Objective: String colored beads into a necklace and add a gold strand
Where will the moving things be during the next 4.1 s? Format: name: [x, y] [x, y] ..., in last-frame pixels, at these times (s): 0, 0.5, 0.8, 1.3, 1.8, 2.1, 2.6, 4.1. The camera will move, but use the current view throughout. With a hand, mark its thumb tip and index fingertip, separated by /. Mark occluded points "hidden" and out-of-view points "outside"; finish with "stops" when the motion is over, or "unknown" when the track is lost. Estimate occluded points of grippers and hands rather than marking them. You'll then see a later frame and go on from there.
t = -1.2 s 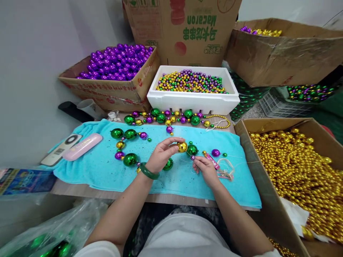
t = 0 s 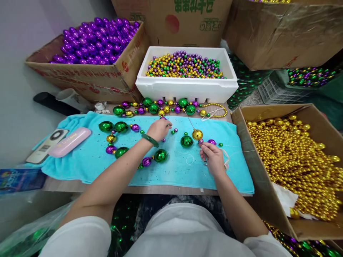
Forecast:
large gold bead: [197, 135] [192, 142] [188, 145] [187, 145] [187, 145] [189, 144] [192, 140] [186, 144]
small green bead: [173, 132] [173, 124] [168, 124] [166, 124] [170, 127] [183, 138] [187, 137] [182, 140]
threaded needle with small purple bead: [201, 142] [198, 147] [194, 150] [193, 151] [193, 150] [193, 150] [196, 146] [192, 149]
left hand: [170, 127]/[172, 128] [173, 123]/[174, 121] [167, 124]/[169, 119] [163, 122]/[165, 121] [171, 127]/[168, 122] [184, 142]/[184, 134] [163, 118]/[165, 117] [161, 117]/[164, 119]
right hand: [202, 146]/[200, 145] [201, 151]/[199, 152] [196, 154]/[194, 155] [195, 155]/[194, 156] [194, 154]/[194, 155] [194, 152]/[195, 154] [197, 149]/[198, 150] [194, 153]/[195, 155]

